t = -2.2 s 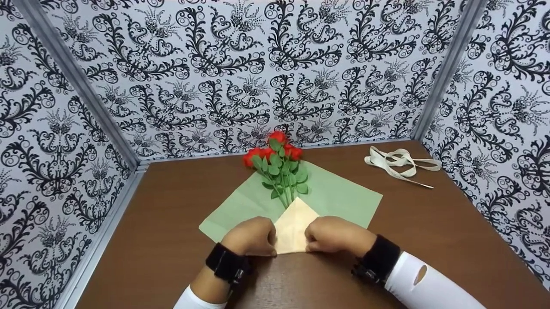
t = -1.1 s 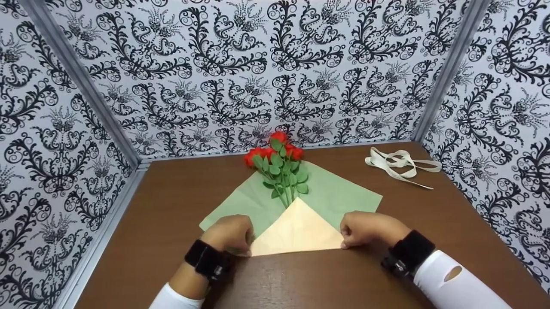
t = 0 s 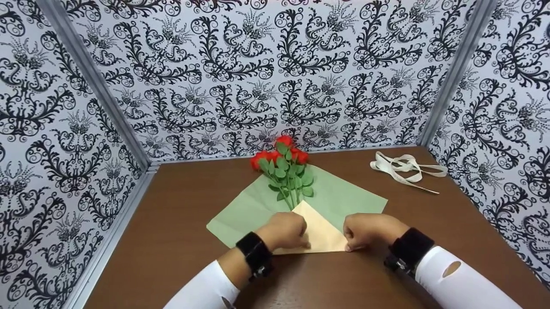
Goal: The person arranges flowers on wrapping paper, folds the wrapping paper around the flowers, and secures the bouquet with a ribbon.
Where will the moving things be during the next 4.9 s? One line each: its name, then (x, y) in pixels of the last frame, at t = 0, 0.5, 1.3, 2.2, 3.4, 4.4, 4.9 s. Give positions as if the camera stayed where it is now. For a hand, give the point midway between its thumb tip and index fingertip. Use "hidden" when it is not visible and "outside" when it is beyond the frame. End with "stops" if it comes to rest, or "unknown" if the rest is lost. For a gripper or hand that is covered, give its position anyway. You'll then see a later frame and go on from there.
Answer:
left hand: (303, 245) (311, 250) (270, 253) (252, 255) (273, 251) (275, 250) (284, 243)
right hand: (357, 249) (356, 249) (356, 249) (358, 250) (327, 250) stops

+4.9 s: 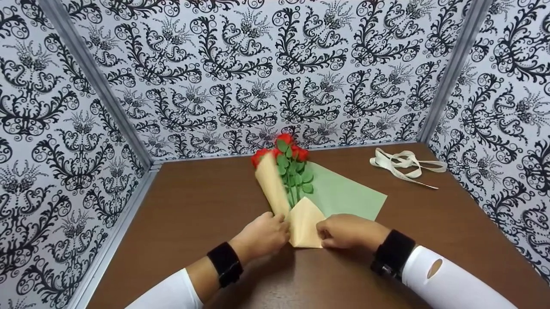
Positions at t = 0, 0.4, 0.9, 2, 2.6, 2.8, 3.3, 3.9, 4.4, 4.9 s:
green and cream wrapping paper: (305, 211) (304, 200) stops
left hand: (283, 238) (297, 232) (299, 238) (272, 216) (263, 196) (263, 190) (267, 201) (288, 233) (292, 231) (305, 235)
right hand: (327, 245) (328, 244) (327, 238) (310, 235) (311, 235) (311, 235) (311, 234) (311, 234) (311, 236) (319, 239)

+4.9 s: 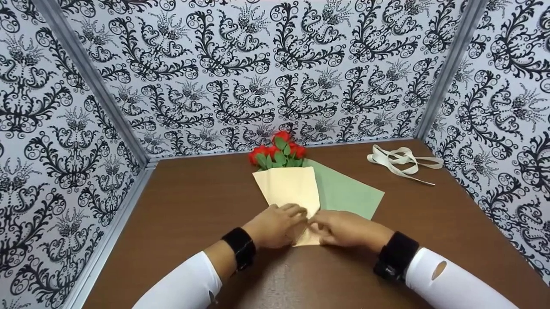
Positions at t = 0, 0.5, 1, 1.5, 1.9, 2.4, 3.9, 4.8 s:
green and cream wrapping paper: (302, 196) (303, 197) (304, 198) (303, 198) (301, 197) (299, 195) (284, 188) (275, 195)
left hand: (303, 232) (303, 229) (305, 231) (304, 231) (298, 233) (295, 232) (271, 217) (251, 220)
right hand: (318, 236) (344, 237) (342, 235) (352, 231) (352, 226) (328, 215) unknown

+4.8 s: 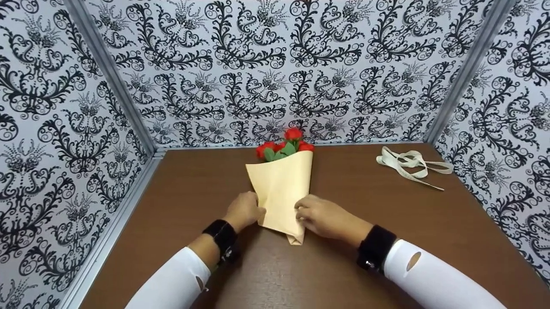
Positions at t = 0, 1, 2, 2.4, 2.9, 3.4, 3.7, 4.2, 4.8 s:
left hand: (259, 215) (295, 226) (296, 231) stops
right hand: (301, 224) (306, 229) (308, 228) (313, 229) (308, 234) (310, 231) (310, 228) (311, 220) (312, 201)

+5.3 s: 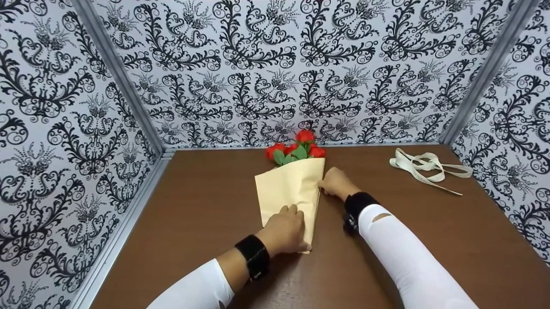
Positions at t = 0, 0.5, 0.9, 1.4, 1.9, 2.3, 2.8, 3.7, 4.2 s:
right hand: (325, 190) (327, 181) (327, 174) (327, 171) (326, 182) (326, 207) (317, 247) (318, 246) (319, 238)

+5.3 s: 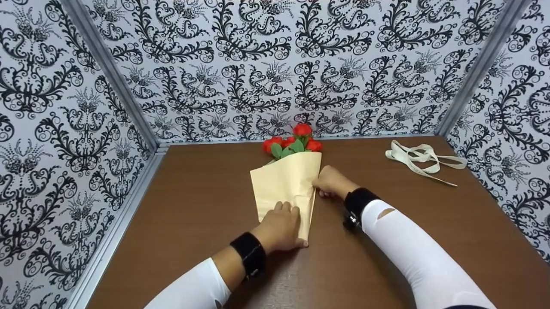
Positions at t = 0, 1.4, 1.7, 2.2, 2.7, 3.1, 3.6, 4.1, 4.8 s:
green and cream wrapping paper: (290, 186) (288, 185) (288, 185) (288, 184) (288, 183) (291, 182) (301, 184) (331, 188) (356, 184)
bunch of red roses: (294, 144) (294, 144) (294, 144) (294, 144) (287, 142) (289, 142) (295, 142) (322, 141) (353, 137)
left hand: (304, 233) (303, 234) (305, 233) (307, 231) (311, 225) (315, 225) (313, 235) (313, 227) (296, 214)
right hand: (319, 191) (326, 172) (316, 193) (310, 205) (309, 203) (309, 206) (320, 205) (350, 202) (382, 193)

